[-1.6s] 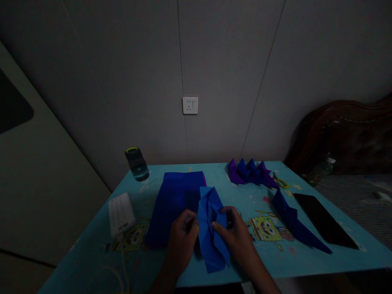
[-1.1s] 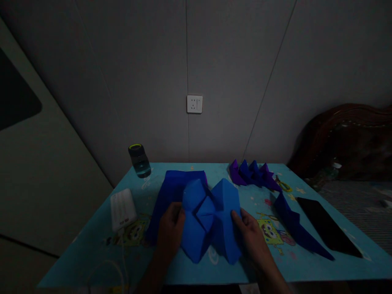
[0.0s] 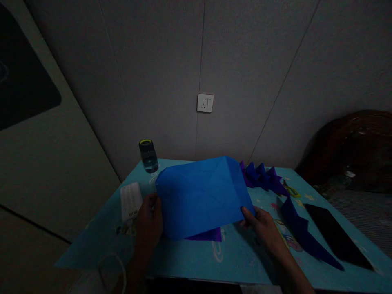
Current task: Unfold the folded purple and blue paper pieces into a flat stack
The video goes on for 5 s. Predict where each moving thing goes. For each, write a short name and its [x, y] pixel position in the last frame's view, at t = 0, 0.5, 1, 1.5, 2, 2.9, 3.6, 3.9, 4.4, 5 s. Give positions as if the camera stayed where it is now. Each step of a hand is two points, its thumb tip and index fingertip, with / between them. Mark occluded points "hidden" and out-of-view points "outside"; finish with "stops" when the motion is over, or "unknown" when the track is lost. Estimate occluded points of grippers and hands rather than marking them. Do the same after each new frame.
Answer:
light blue origami paper: [204, 198] [203, 222] [195, 197] [193, 208] [191, 204] [181, 198] [184, 196] [188, 192] stops
dark blue origami paper: [304, 233] [304, 233] [304, 233] [304, 233] [304, 233] [304, 233] [304, 233] [304, 233] [263, 224] [206, 203]
left hand: [159, 198]/[161, 195] [167, 201]/[168, 202] [161, 207]/[162, 205] [165, 221]/[153, 210] [168, 221]/[168, 213] [195, 228]/[192, 216] [193, 228]/[192, 214] [193, 229]/[196, 216] [228, 250]/[228, 223] [195, 213]/[197, 196]
right hand: [242, 208]/[243, 223] [249, 204]/[255, 222] [222, 226]/[210, 215] [214, 233]/[216, 218] [213, 239]/[210, 229] [176, 171]/[176, 167] [172, 181]/[172, 173] [263, 213]/[266, 199] [269, 255]/[265, 247] [213, 217]/[206, 214]

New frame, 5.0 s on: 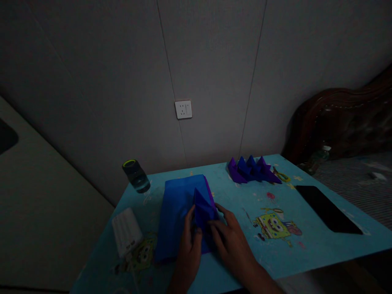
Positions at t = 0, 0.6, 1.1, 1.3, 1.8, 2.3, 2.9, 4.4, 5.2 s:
dark blue origami paper: [205, 212] [205, 225] [207, 232] [209, 233] [211, 231] [220, 237] [217, 232] [183, 219] [189, 217]
left hand: [195, 227]/[194, 208] [197, 227]/[196, 213] [203, 224]/[196, 222] [203, 224]/[198, 221] [201, 233]/[197, 218] [203, 234]/[205, 222] [194, 226]/[195, 217] [158, 251]/[154, 239] [176, 256]/[170, 246]
right hand: [213, 227]/[206, 225] [205, 238]/[205, 220] [213, 231]/[211, 232] [213, 237]/[211, 232] [222, 235]/[218, 220] [219, 228]/[228, 220] [233, 223]/[228, 216] [202, 173]/[204, 178] [206, 188]/[204, 178]

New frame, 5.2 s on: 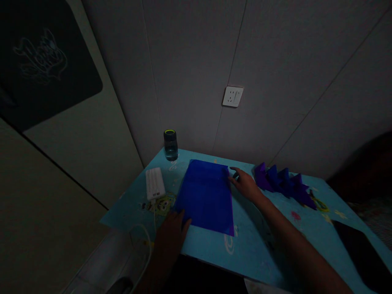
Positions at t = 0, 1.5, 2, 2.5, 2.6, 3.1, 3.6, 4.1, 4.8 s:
dark blue origami paper: [206, 196] [205, 200] [205, 196] [205, 196] [209, 195] [215, 200] [217, 193] [209, 181] [209, 181]
purple origami paper: [262, 177] [262, 177] [262, 177] [262, 177] [262, 177] [262, 177] [262, 177] [263, 175] [214, 179]
stack of flat blue and purple sheets: [206, 199] [206, 199] [206, 199] [206, 199] [208, 198] [215, 201] [216, 194] stops
left hand: [187, 220]/[183, 210] [203, 217]/[202, 202] [206, 221]/[203, 200] [202, 205]/[202, 190] [197, 191]/[195, 181] [195, 183]/[193, 175] [197, 180]/[196, 172] [215, 198]/[214, 187] [214, 190]/[215, 181]
right hand: [229, 179]/[229, 169] [189, 173]/[189, 164] [188, 171]/[191, 163] [223, 182]/[222, 177] [232, 188]/[231, 184] [234, 187]/[231, 184] [236, 186]/[239, 178] [265, 187]/[266, 183] [220, 203]/[217, 199]

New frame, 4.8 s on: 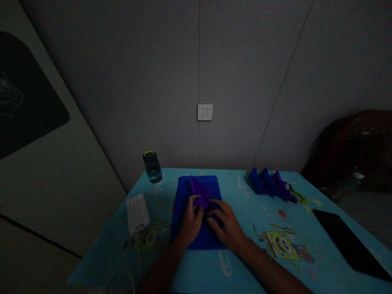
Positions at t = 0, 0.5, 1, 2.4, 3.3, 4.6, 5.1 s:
purple origami paper: [201, 194] [214, 202] [212, 209] [214, 209] [208, 204] [232, 231] [198, 211]
left hand: [202, 206]/[202, 196] [213, 217]/[212, 197] [208, 211]/[207, 196] [205, 206]/[206, 199] [172, 194]/[171, 192] [199, 248]/[200, 250] [181, 224]/[180, 228]
right hand: [208, 219]/[206, 216] [216, 207]/[220, 199] [217, 205]/[217, 202] [225, 202]/[225, 199] [242, 196]/[237, 198] [252, 185]/[248, 185] [233, 217]/[227, 196]

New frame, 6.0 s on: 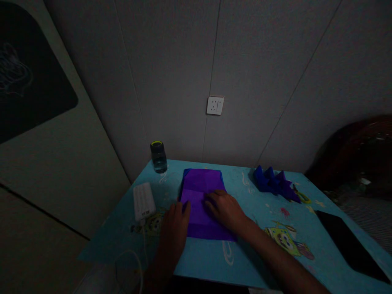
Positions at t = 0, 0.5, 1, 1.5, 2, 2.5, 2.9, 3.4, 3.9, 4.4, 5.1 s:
purple origami paper: [203, 203] [198, 201] [192, 202] [191, 200] [193, 198] [201, 182] stops
dark blue origami paper: [260, 179] [260, 179] [260, 179] [260, 179] [260, 179] [260, 179] [260, 179] [238, 172] [208, 196] [211, 202] [216, 201]
left hand: [180, 216]/[188, 203] [192, 221]/[194, 210] [192, 222]/[194, 210] [189, 222]/[192, 210] [187, 224]/[191, 211] [189, 223]/[193, 211] [187, 222]/[191, 211] [202, 214]/[204, 199] [200, 202]/[203, 195] [206, 205]/[206, 199] [212, 210]/[215, 205]
right hand: [207, 202]/[205, 198] [188, 184]/[190, 177] [189, 169]/[192, 170] [187, 171]/[187, 168] [185, 175]/[184, 172] [198, 180]/[199, 172] [242, 177]/[242, 170] [242, 183]/[240, 181] [218, 203]/[208, 202] [221, 203]/[221, 196] [218, 203]/[224, 202]

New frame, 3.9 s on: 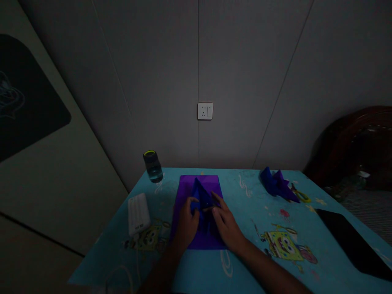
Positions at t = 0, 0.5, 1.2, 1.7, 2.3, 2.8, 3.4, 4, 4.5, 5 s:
dark blue origami paper: [203, 203] [206, 208] [212, 208] [211, 208] [207, 207] [210, 199] [204, 204] [208, 204] [195, 199] [209, 218]
left hand: [195, 210]/[198, 202] [202, 212]/[201, 207] [207, 218]/[210, 212] [205, 213]/[207, 210] [198, 208]/[195, 206] [195, 206]/[195, 193] [188, 199]/[193, 205] [167, 193]/[172, 194] [164, 210]/[166, 209] unknown
right hand: [212, 210]/[203, 210] [216, 210]/[215, 202] [214, 210]/[220, 208] [219, 209]/[218, 204] [217, 204]/[212, 201] [222, 198]/[216, 197] [218, 203]/[215, 194] [240, 189]/[237, 194] [236, 190]/[236, 198] [216, 177]/[216, 175]

